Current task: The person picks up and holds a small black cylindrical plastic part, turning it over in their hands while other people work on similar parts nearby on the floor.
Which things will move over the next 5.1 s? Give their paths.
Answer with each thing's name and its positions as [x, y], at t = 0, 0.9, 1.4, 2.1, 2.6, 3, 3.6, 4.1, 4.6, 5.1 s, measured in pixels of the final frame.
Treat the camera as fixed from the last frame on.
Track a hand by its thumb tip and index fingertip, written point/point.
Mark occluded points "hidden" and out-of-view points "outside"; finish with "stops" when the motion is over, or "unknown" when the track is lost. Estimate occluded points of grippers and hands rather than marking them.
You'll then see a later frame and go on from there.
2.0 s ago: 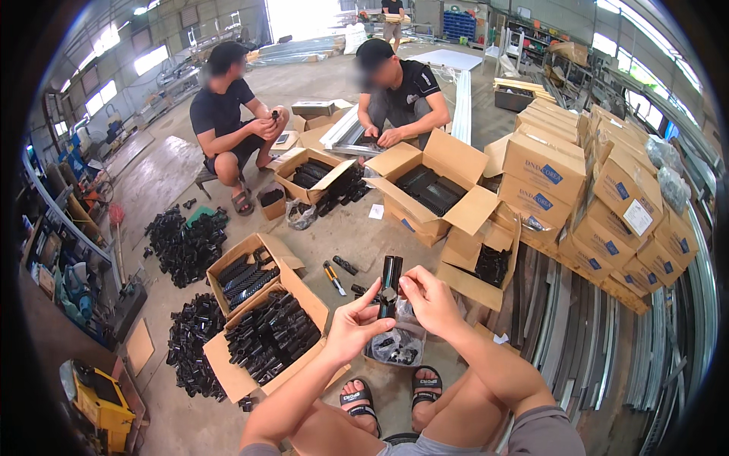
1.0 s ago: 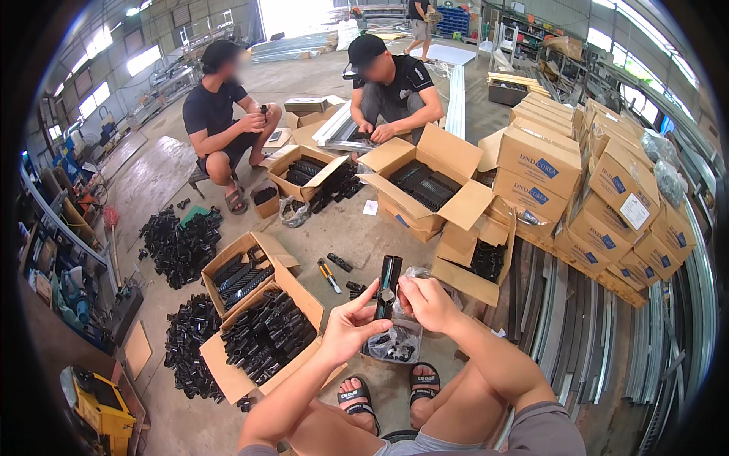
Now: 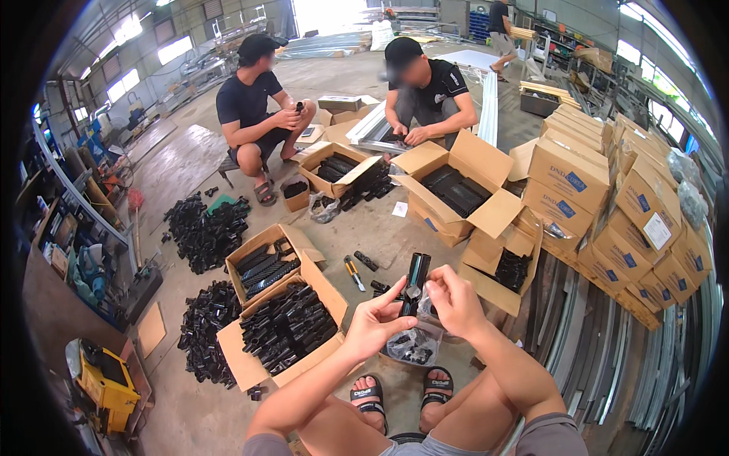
black cylindrical plastic hinge part: [415, 286] [415, 286] [414, 286] [419, 293] [416, 306] [380, 277] [413, 308] [409, 308] [396, 313] [396, 316]
left hand: [413, 323]/[405, 277] [413, 322]/[405, 277] [412, 322]/[404, 277] [414, 327]/[410, 283] [391, 302]/[395, 297] [381, 294]/[390, 294] [413, 334]/[415, 306] [409, 338]/[409, 300] [390, 336]/[396, 303] [379, 333]/[391, 305]
right hand: [430, 283]/[433, 289] [430, 281]/[433, 280] [428, 285]/[432, 280] [435, 274]/[430, 268] [415, 305]/[421, 283] [394, 332]/[393, 316] [422, 289]/[420, 282] [421, 294]/[416, 279] [454, 305]/[453, 303] [458, 320]/[458, 323]

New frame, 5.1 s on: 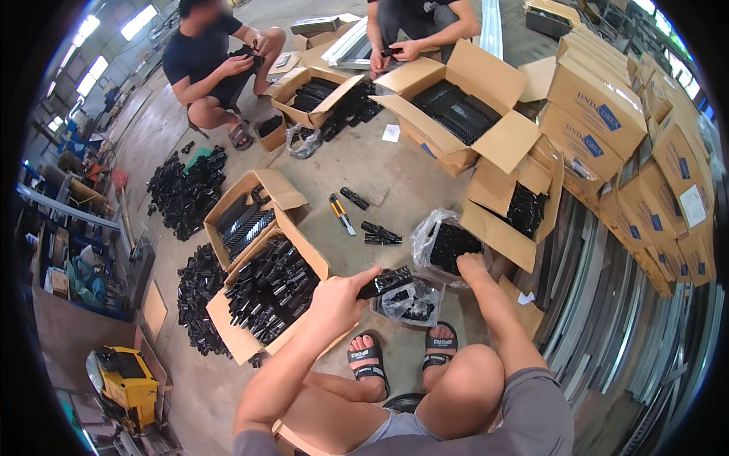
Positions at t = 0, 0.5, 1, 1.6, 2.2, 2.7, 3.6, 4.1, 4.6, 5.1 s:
black cylindrical plastic hinge part: [384, 283] [385, 291] [386, 288] [401, 300] [401, 300] [404, 283] [409, 287] [410, 287] [414, 288] [414, 293]
left hand: [364, 304]/[376, 269] [367, 306]/[383, 276] [367, 303]/[380, 276] [377, 312]/[398, 281] [382, 315]/[391, 284] [391, 317]/[403, 268] [397, 323]/[406, 271] [396, 322]/[407, 273] [397, 324]/[411, 278] [397, 329]/[408, 289]
right hand: [464, 264]/[464, 266] [464, 258]/[466, 259] [465, 258]/[467, 254] [423, 286]/[423, 277] [416, 299]/[417, 289] [431, 268]/[424, 245] [436, 265]/[431, 246] [437, 270]/[433, 246] [444, 269]/[442, 242] [451, 286]/[454, 241]

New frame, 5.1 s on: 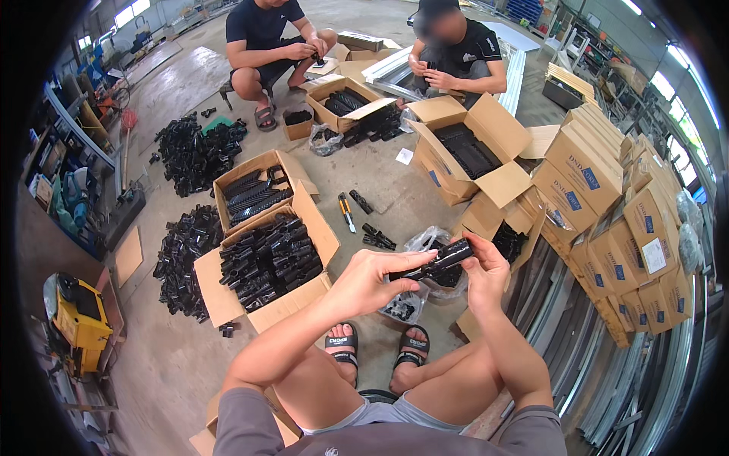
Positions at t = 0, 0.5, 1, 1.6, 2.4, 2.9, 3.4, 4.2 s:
black cylindrical plastic hinge part: [434, 261] [436, 262] [434, 268] [415, 233] [398, 232] [409, 232] [421, 236] [419, 238]
left hand: [416, 288]/[436, 251] [414, 291]/[437, 254] [424, 296]/[440, 248] [408, 264]/[409, 220] [396, 257]/[393, 213] [406, 262]/[403, 218] [413, 272]/[411, 223] [412, 273]/[410, 223]
right hand: [463, 259]/[464, 233] [461, 256]/[463, 235] [458, 249]/[458, 236] [418, 296]/[421, 293] [403, 304]/[405, 301] [445, 230]/[446, 223] [435, 243]/[437, 234] [436, 243]/[435, 235]

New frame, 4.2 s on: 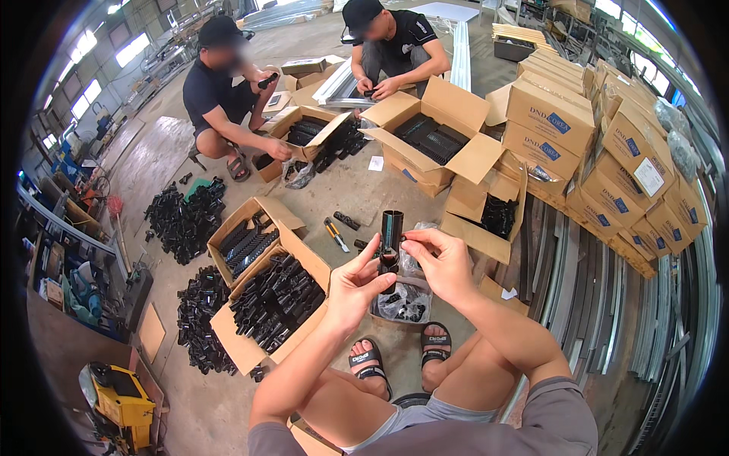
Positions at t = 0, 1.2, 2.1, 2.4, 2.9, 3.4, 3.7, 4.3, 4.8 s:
black cylindrical plastic hinge part: [390, 244] [391, 247] [391, 248] [391, 249] [361, 248] [274, 296] [287, 288] hidden hidden
pair of black plastic hinge parts: [361, 245] [361, 245] [361, 245] [361, 245] [361, 245] [361, 245] [361, 245] [361, 245] [378, 258]
left hand: [393, 279]/[377, 232] [392, 280]/[378, 237] [391, 282]/[380, 238] [391, 283]/[382, 239] [353, 275]/[349, 236] [273, 305]/[277, 282] [283, 299]/[291, 281] [330, 263]/[334, 253] [369, 258]/[369, 251]
right hand: [407, 244]/[405, 237] [407, 242]/[413, 242] [406, 252]/[409, 242] [406, 247]/[409, 247] [423, 243]/[425, 265] [448, 287]/[445, 310] [429, 303]/[426, 317] [439, 309]/[438, 306] [451, 341]/[430, 325]

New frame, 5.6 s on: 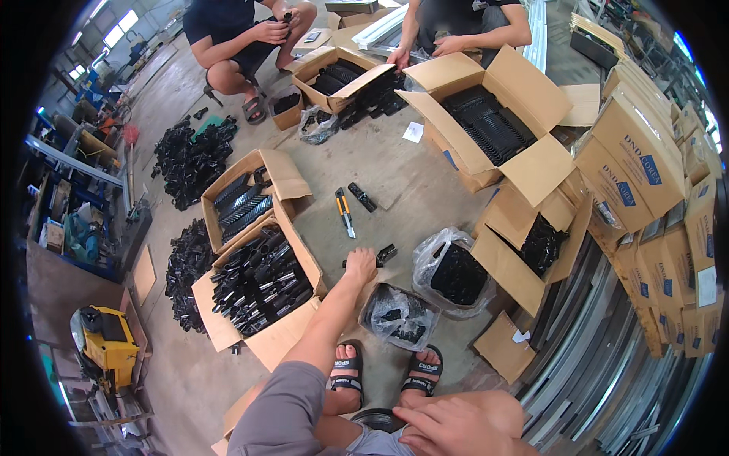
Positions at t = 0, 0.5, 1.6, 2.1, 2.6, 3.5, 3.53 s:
pair of black plastic hinge parts: [378, 256] [418, 342] [372, 372] [409, 372] [409, 376] [401, 375] [401, 373]
left hand: [372, 266]/[368, 256] [437, 333]/[429, 318] [393, 382]/[382, 319] [409, 391]/[411, 380] [406, 400]/[414, 381] [405, 393]/[392, 378] [409, 396]/[395, 378]
right hand: [421, 439]/[405, 414] [461, 361]/[467, 336] [382, 364]/[386, 353] [420, 355]/[419, 344] [412, 369]/[416, 345] [429, 348]/[425, 327] [434, 346]/[430, 327]

